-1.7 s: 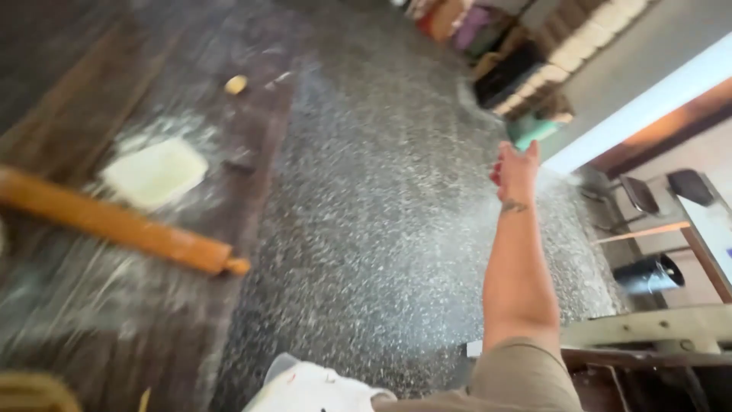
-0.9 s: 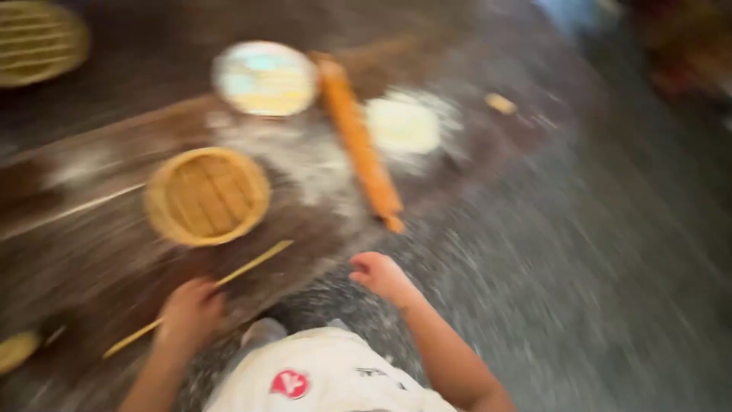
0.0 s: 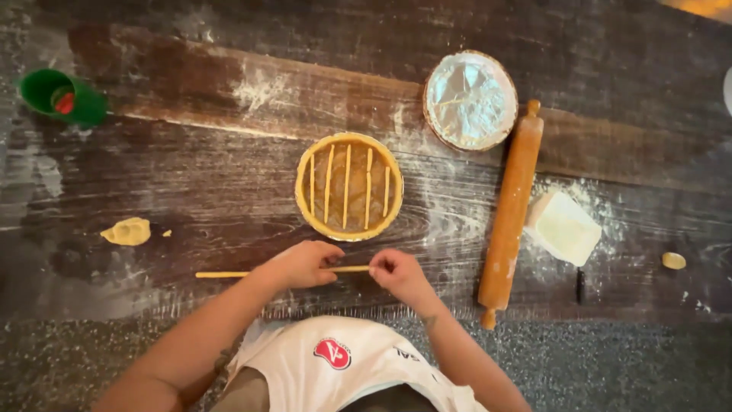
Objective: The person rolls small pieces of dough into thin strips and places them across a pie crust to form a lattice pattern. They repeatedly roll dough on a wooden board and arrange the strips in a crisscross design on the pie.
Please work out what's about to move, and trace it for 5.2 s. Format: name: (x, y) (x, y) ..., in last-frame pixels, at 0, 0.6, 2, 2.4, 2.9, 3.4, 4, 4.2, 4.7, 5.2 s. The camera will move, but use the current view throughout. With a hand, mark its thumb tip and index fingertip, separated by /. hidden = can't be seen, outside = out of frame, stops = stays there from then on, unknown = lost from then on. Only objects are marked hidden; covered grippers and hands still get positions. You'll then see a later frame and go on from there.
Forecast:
long thin dough strip: (286, 272) (314, 232) (306, 219) (304, 219) (322, 204) (328, 204) (326, 203) (326, 204) (328, 210) (331, 209)
left hand: (334, 274)/(340, 256) (282, 250)/(284, 246) (293, 229)/(292, 226) (292, 228)/(293, 225) (312, 211)/(312, 209) (320, 211)/(320, 209) (316, 211)/(317, 210) (315, 213)/(316, 211) (318, 217)/(319, 216) (319, 217)/(321, 216)
right hand: (372, 271)/(372, 268) (378, 208)/(376, 202) (362, 191)/(360, 187) (357, 192)/(358, 188) (375, 165)/(379, 163) (373, 161)/(379, 158) (371, 161)/(376, 156) (372, 160)/(376, 156) (378, 167)/(384, 162) (384, 175)/(389, 170)

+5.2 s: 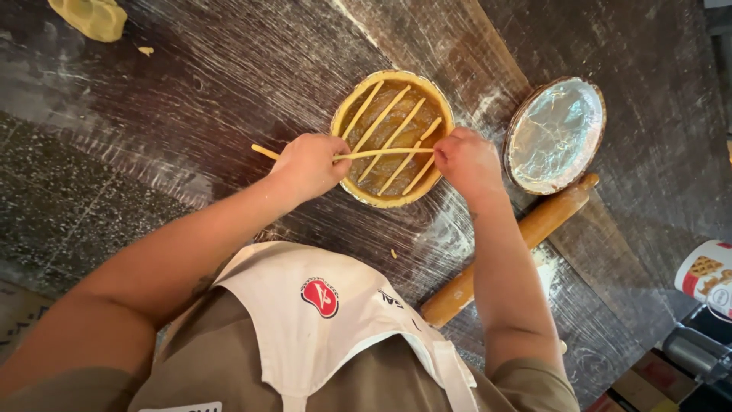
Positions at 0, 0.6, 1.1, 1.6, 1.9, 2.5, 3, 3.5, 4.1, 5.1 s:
long thin dough strip: (359, 154) (358, 149) (358, 155) (358, 155) (357, 156) (347, 158) (401, 137) (392, 140) (336, 97) (336, 97)
shorter thin dough strip: hidden hidden hidden hidden hidden hidden (290, 171) (270, 165) (337, 234) (289, 217)
left hand: (349, 162)/(348, 159) (346, 156)/(346, 152) (344, 163)/(342, 160) (344, 165)/(343, 164) (342, 165)/(340, 165) (341, 166)/(336, 162) (319, 172)/(315, 171) (328, 186)/(337, 160) (337, 237)/(350, 213) (284, 218)/(304, 200)
right hand: (433, 154)/(439, 152) (434, 134)/(443, 134) (433, 133)/(441, 130) (433, 132)/(441, 129) (433, 131)/(438, 127) (355, 165)/(358, 158) (351, 167)/(354, 160) (433, 151)/(445, 128) (386, 256)/(390, 234) (326, 226)/(310, 208)

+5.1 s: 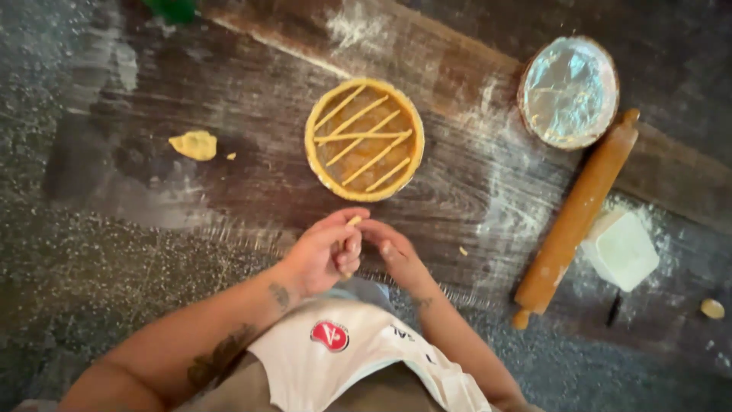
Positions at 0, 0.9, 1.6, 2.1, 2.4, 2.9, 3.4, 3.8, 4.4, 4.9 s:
shorter thin dough strip: (353, 223) (354, 235) (361, 222) (364, 228) (362, 219) (364, 240) (367, 167) (361, 111) stops
left hand: (351, 224)/(361, 208) (343, 272)/(344, 234) (330, 237)/(327, 209) (327, 231)/(323, 226) (373, 256)/(361, 219) (378, 257)/(387, 227) (330, 178)/(334, 175) (324, 111)/(322, 111) (324, 105)/(324, 106) (322, 105)/(323, 108)
right hand: (387, 229)/(369, 221) (356, 276)/(372, 239) (384, 236)/(400, 211) (400, 233)/(403, 224) (361, 255)/(371, 216) (404, 241)/(407, 230) (418, 166)/(416, 158) (401, 109)/(402, 104) stops

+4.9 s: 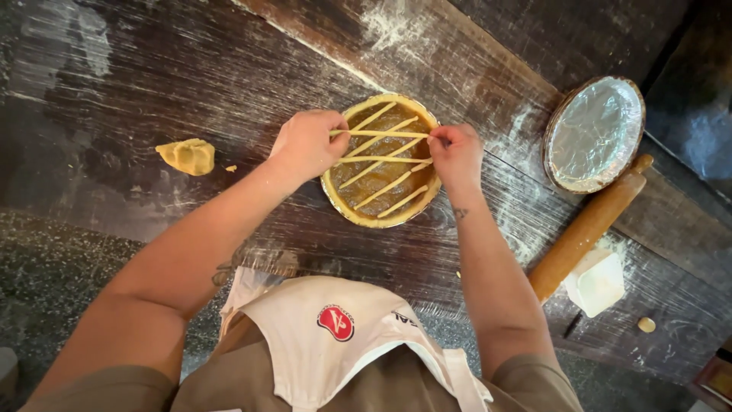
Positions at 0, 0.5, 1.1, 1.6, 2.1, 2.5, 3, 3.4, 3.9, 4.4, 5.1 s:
lump of dough: (188, 157) (188, 157) (188, 157) (188, 157) (188, 157) (197, 159) (216, 133) (242, 158) (273, 187) (169, 74) (169, 74)
left hand: (349, 136)/(347, 133) (345, 136)/(342, 135) (313, 165)/(314, 158) (286, 243)/(288, 239) (224, 250)/(231, 248) (190, 171)/(196, 154) (202, 173)/(201, 141) (202, 179)/(207, 157) (196, 130)/(191, 79) (171, 198)/(251, 182) (397, 326)/(430, 315)
right hand: (429, 139)/(431, 135) (403, 139)/(403, 135) (387, 172)/(392, 165) (462, 273)/(467, 268) (437, 272)/(437, 264) (234, 168)/(233, 162) (213, 144)/(210, 140) (227, 151)/(241, 162) (271, 193)/(275, 175) outside/(133, 266) outside/(433, 359)

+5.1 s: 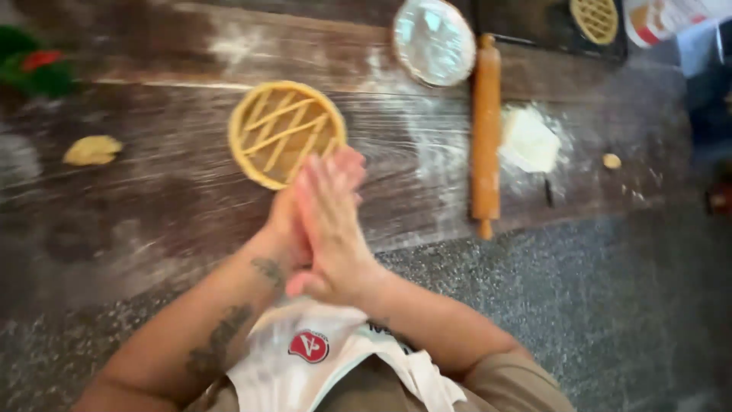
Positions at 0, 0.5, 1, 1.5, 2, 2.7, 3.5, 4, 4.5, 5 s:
short thick dough roll: hidden hidden hidden (391, 186) hidden hidden (392, 185) (354, 221) (345, 223) (348, 228)
left hand: (312, 173)/(344, 165) (453, 173)/(451, 163) (446, 163)/(445, 139) (422, 208)/(431, 177) (443, 191)/(443, 157) (452, 169)/(447, 138) (411, 190)/(420, 178) (371, 233)/(377, 217) (351, 233)/(348, 223) (338, 232)/(332, 220)
right hand: (305, 249)/(337, 163) (475, 233)/(477, 159) (446, 201)/(442, 202) (447, 202)/(441, 202) (447, 201)/(440, 201) (442, 197)/(436, 196) (444, 196)/(439, 198) (441, 199)/(435, 201) stops

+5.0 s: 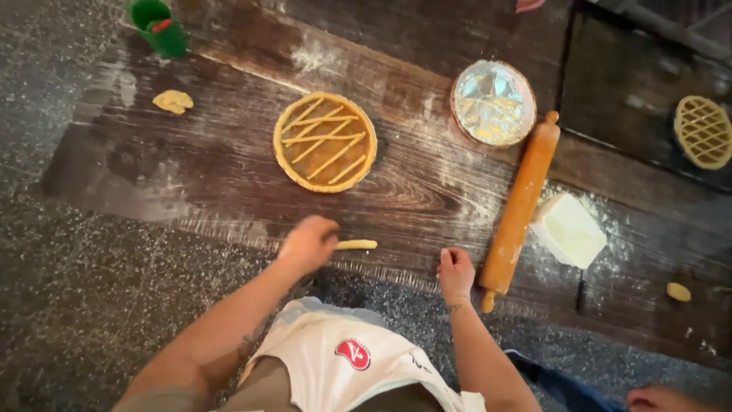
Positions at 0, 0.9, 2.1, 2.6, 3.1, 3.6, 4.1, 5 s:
pie in foil tin: (325, 142) (325, 142) (362, 151) (323, 152) stops
long thin dough strip: (324, 138) (324, 138) (324, 138) (321, 138) (321, 142) (251, 120) (185, 139) (189, 140)
shorter thin dough strip: (323, 120) (323, 120) (323, 120) (323, 120) (323, 120) (323, 120) (313, 139) (192, 126)
short thick dough roll: (350, 245) (354, 241) (188, 181) stops
left hand: (331, 239)/(332, 227) (334, 249)/(335, 238) (260, 163)/(261, 161) (292, 166)/(288, 163) (292, 162)/(288, 160) (258, 126)/(264, 121) (187, 159)/(192, 143) (153, 181)/(157, 173)
right hand: (446, 251)/(444, 253) (380, 255)/(384, 236) (411, 149)/(411, 154) (362, 141)/(362, 138) (353, 145)/(358, 145) (302, 117)/(300, 106) (327, 135)/(332, 135) (194, 166)/(212, 164)

